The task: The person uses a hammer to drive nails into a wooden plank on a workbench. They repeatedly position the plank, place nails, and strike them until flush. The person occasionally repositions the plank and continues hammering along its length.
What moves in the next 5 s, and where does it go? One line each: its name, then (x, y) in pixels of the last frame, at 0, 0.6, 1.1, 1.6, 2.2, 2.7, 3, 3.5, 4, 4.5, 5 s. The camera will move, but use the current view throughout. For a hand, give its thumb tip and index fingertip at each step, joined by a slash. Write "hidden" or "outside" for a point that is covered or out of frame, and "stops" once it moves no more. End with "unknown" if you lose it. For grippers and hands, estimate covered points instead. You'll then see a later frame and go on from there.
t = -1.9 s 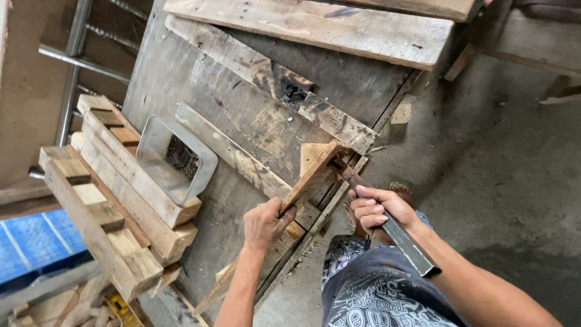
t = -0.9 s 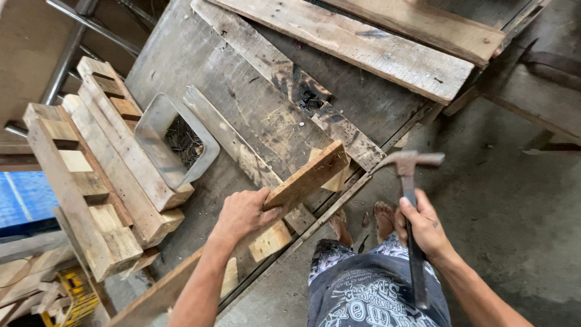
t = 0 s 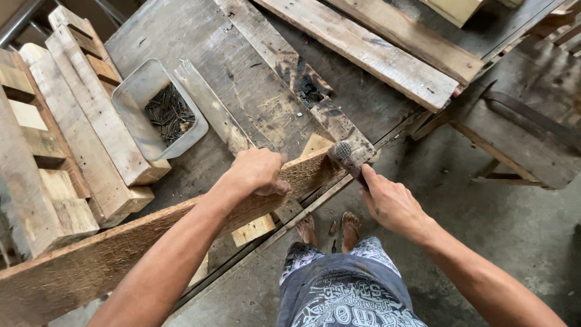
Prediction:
long brown wooden plank: (186, 232) (163, 227) (154, 235) (138, 238) (132, 231) (120, 260) (118, 250) (127, 249) (131, 247) (145, 254) (158, 262)
claw hammer with dark metal handle: (357, 170) (347, 177) (318, 180) (303, 181) (301, 182) (276, 188) (279, 187) (286, 171) (285, 179) (301, 191) (304, 204)
left hand: (288, 192)/(274, 171) (260, 192)/(246, 174) (252, 193)/(234, 188) (230, 202)/(214, 187) (214, 184)/(207, 182) (210, 215)/(201, 205) (205, 209)/(199, 194) (209, 208)/(196, 191) (203, 197)/(203, 191) (223, 209)/(211, 197) (227, 219)/(211, 210)
right hand: (363, 193)/(364, 165) (340, 189)/(346, 163) (319, 199)/(324, 177) (305, 198)/(309, 173) (295, 192)/(301, 181) (274, 204)/(275, 183) (284, 203)/(284, 183) (279, 185)/(285, 171) (279, 192)/(282, 181) (293, 199)/(299, 184) (293, 211)/(302, 196)

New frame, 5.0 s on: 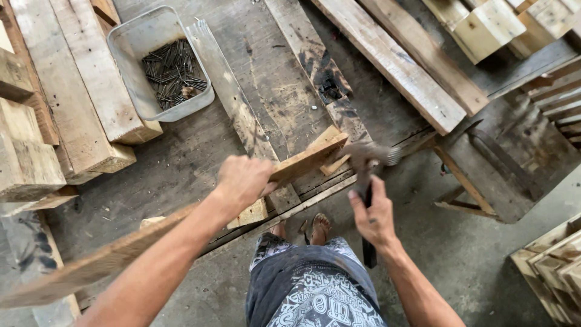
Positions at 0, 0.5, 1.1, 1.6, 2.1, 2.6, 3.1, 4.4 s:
long brown wooden plank: (191, 223) (205, 208) (186, 198) (154, 202) (143, 210) (134, 222) (140, 212) (220, 207)
claw hammer with dark metal handle: (366, 186) (347, 186) (318, 179) (287, 178) (271, 187) (267, 197) (274, 192) (309, 225)
left hand: (277, 188)/(259, 175) (259, 195)/(243, 183) (244, 191)/(223, 178) (211, 187)/(198, 175) (200, 183)/(188, 180) (194, 199)/(184, 186) (199, 196)/(184, 182) (256, 198)/(235, 191)
right hand: (352, 192)/(365, 178) (331, 191)/(344, 178) (302, 185)/(310, 178) (270, 189)/(287, 182) (256, 199)/(266, 193) (255, 204)/(270, 193) (265, 199)/(273, 185) (318, 190)/(308, 197)

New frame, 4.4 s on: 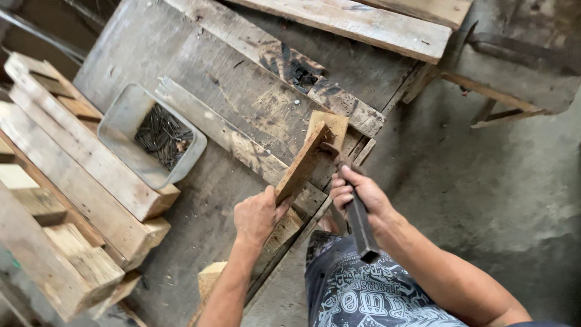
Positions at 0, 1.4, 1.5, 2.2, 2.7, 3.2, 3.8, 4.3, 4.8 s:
long brown wooden plank: (263, 223) (362, 247) (360, 242) (380, 232) (381, 266) outside outside outside outside
claw hammer with dark metal handle: (352, 202) (534, 232) (531, 228) (528, 233) (508, 206) (410, 162) outside outside outside
left hand: (292, 199)/(270, 202) (378, 253)/(369, 244) (375, 245)/(366, 239) (389, 234)/(378, 227) (394, 268)/(386, 236) outside outside outside outside
right hand: (345, 165)/(339, 176) (491, 220)/(484, 216) (488, 217)/(485, 214) (483, 203)/(487, 211) (483, 213)/(463, 205) (434, 179)/(410, 166) outside outside outside

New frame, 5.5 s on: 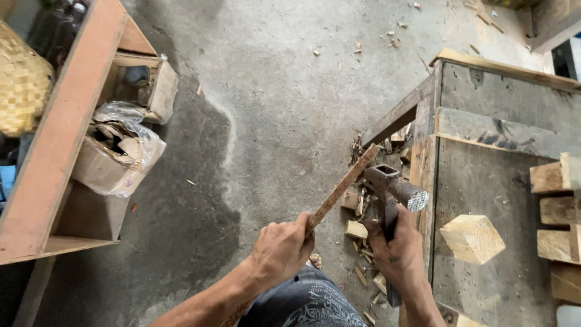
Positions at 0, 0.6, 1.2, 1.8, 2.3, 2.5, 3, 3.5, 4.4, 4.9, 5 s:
long brown wooden plank: (304, 232) (302, 232) (300, 243) (303, 247) (283, 236) (276, 236) (244, 232) (188, 211) (203, 221) (228, 248) (234, 251)
claw hammer with dark metal handle: (390, 213) (392, 222) (388, 220) (384, 227) (405, 253) (396, 261) (380, 269) (330, 290) (304, 287) (309, 290) (316, 289)
left hand: (311, 235)/(305, 225) (309, 233)/(306, 221) (310, 241)/(307, 231) (310, 245)/(316, 235) (285, 243)/(285, 220) (273, 246)/(276, 222) (274, 237)/(273, 212) (210, 214)/(225, 198) (209, 225)/(216, 207) (228, 260)/(233, 244) (236, 261)/(238, 249)
right hand: (368, 220)/(385, 214) (372, 226)/(382, 224) (370, 226)/(377, 227) (361, 222)/(364, 223) (393, 249)/(390, 253) (387, 252)/(385, 255) (373, 256)/(372, 265) (320, 250)/(324, 272) (292, 247)/(297, 264) (298, 258)/(298, 256) (304, 260)/(303, 256)

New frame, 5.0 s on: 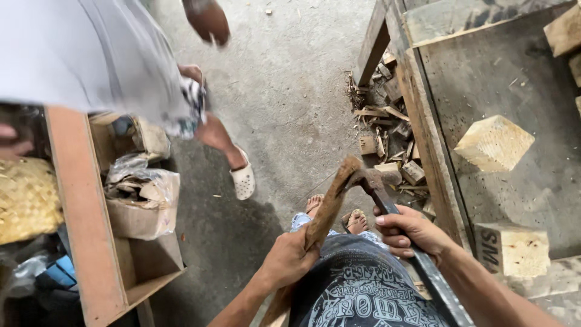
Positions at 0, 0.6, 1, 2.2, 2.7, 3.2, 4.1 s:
long brown wooden plank: (310, 238) (341, 273) (358, 266) (357, 246) (283, 232) (266, 199) (352, 137)
claw hammer with dark metal handle: (406, 241) (471, 250) (501, 227) (522, 187) (518, 179) (513, 170) outside
left hand: (317, 247)/(313, 235) (350, 276)/(349, 243) (369, 264)/(366, 234) (367, 250)/(366, 221) (286, 241)/(287, 220) (259, 203)/(272, 195) (372, 172)/(409, 191)
right hand: (381, 219)/(378, 215) (449, 251)/(444, 244) (475, 243)/(472, 237) (511, 216)/(486, 186) (520, 122)/(528, 98) (484, 169)/(497, 157) outside

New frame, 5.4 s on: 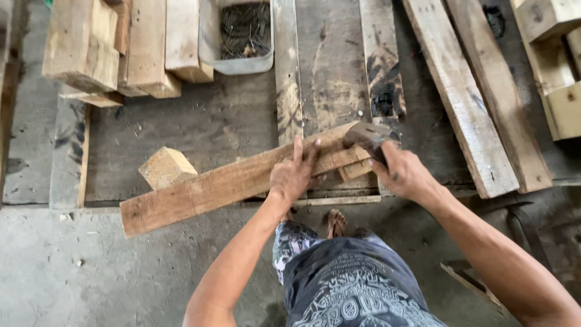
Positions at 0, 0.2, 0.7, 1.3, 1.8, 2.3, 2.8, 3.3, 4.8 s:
long brown wooden plank: (245, 179) (249, 180) (247, 183) (250, 193) (252, 187) (263, 185) (244, 180) (246, 179) (280, 171)
claw hammer with dark metal handle: (381, 153) (418, 165) (395, 138) (400, 163) (420, 202) (405, 204) (379, 203) (371, 214) (492, 233)
small pale wooden block: (356, 167) (356, 167) (372, 159) (382, 185) (378, 181) (374, 176) (368, 169) (368, 169) hidden
left hand: (324, 180)/(319, 138) (329, 184)/(325, 143) (314, 201)/(317, 155) (321, 216)/(328, 171) (314, 210)/(329, 170) (353, 211)/(343, 159) (322, 199)/(318, 153) (319, 197)/(322, 147) (348, 239)/(352, 228)
right hand: (374, 164)/(384, 155) (402, 164)/(412, 166) (366, 138)/(363, 110) (381, 171)/(384, 150) (395, 199)/(405, 173) (381, 193)/(389, 186) (362, 188)/(379, 173) (359, 199)/(373, 188) (488, 217)/(488, 221)

